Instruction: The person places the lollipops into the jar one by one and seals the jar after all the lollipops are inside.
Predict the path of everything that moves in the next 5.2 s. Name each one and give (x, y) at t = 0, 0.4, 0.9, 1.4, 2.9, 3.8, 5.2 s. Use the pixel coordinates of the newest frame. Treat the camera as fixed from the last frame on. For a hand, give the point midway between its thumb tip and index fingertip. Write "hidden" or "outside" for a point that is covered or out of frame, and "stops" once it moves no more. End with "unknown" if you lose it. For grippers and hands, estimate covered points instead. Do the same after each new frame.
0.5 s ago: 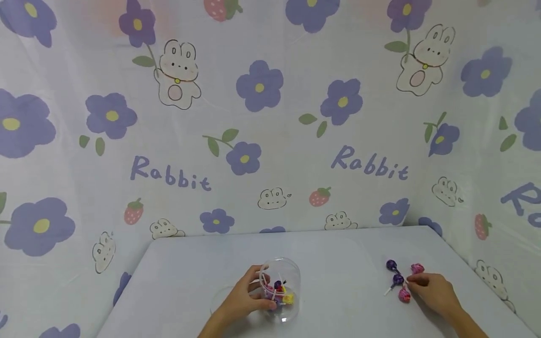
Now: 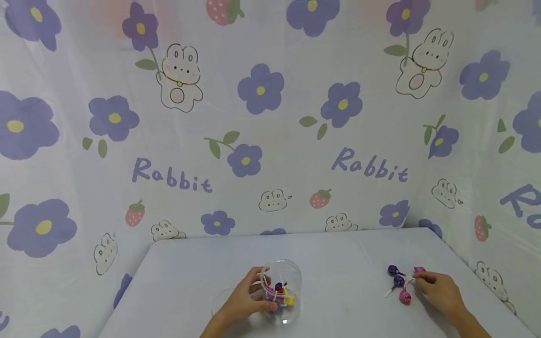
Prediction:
purple lollipop: (396, 271) (394, 260) (373, 250) (341, 245) (279, 286) stops
right hand: (406, 268) (406, 258) (386, 244) (357, 235) (286, 253) (328, 245) (395, 255)

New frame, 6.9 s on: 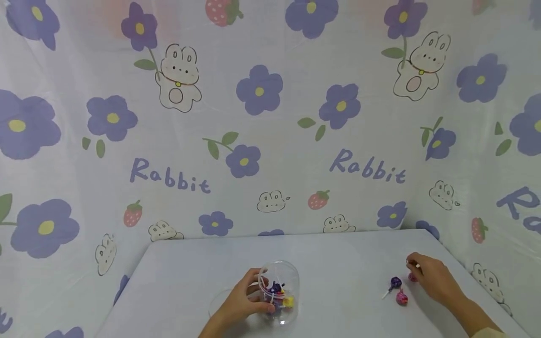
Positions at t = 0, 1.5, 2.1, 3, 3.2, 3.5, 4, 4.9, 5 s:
pink lollipop: (413, 276) (337, 252) (304, 259) (285, 294) (284, 298) (286, 300) (287, 312) stops
right hand: (399, 257) (346, 237) (316, 241) (289, 266) (287, 271) (286, 272) (292, 266) (349, 258) (357, 258)

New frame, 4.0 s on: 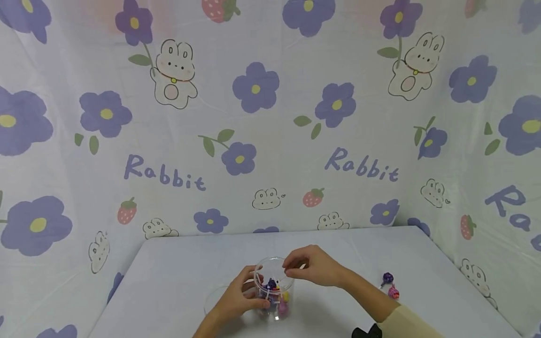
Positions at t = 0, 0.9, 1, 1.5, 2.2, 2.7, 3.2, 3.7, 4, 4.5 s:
pink and red lollipop: (394, 293) (394, 293) (394, 293) (394, 293) (390, 292) (384, 288) (375, 276) (358, 264) (347, 262) (319, 260)
right hand: (288, 262) (343, 255) (351, 255) (384, 261) (388, 271) (392, 277) (386, 267) (368, 256) (359, 253) (333, 251)

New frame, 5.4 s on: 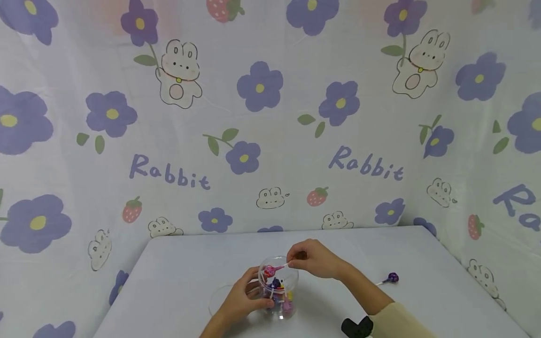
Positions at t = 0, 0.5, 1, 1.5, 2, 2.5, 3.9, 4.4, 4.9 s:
pink and red lollipop: (271, 270) (267, 284) (267, 284) hidden hidden hidden hidden hidden hidden
purple lollipop: (392, 278) (392, 278) (392, 278) (392, 278) (392, 278) (377, 280) (353, 267) (324, 258) (293, 262)
right hand: (291, 256) (284, 255) (298, 254) (326, 253) (356, 262) (370, 274) (360, 251) (337, 243) (309, 243)

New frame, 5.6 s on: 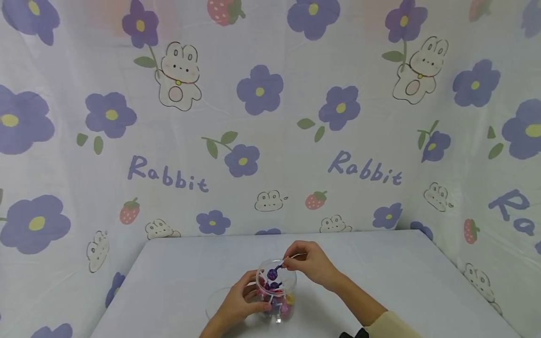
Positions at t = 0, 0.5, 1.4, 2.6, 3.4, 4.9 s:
purple lollipop: (274, 273) (274, 287) hidden hidden hidden hidden
clear plastic jar lid: (218, 301) (218, 301) (218, 301) hidden (217, 305) (233, 284)
left hand: (273, 275) (273, 275) (273, 275) (262, 269) (222, 280) (242, 267)
right hand: (288, 251) (284, 245) (285, 269) (281, 281) stops

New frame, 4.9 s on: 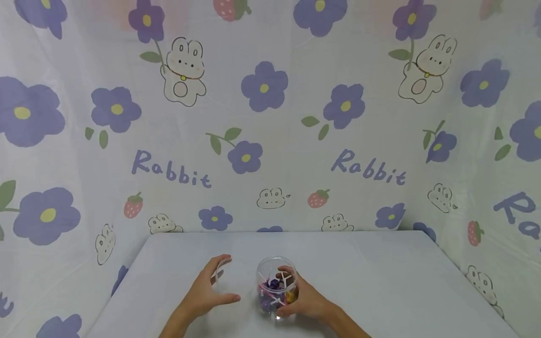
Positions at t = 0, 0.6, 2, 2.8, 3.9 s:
clear plastic jar lid: (234, 280) (257, 261) (271, 264) (281, 269) (281, 275)
left hand: (244, 264) (267, 249) (284, 252) (293, 261) (296, 265)

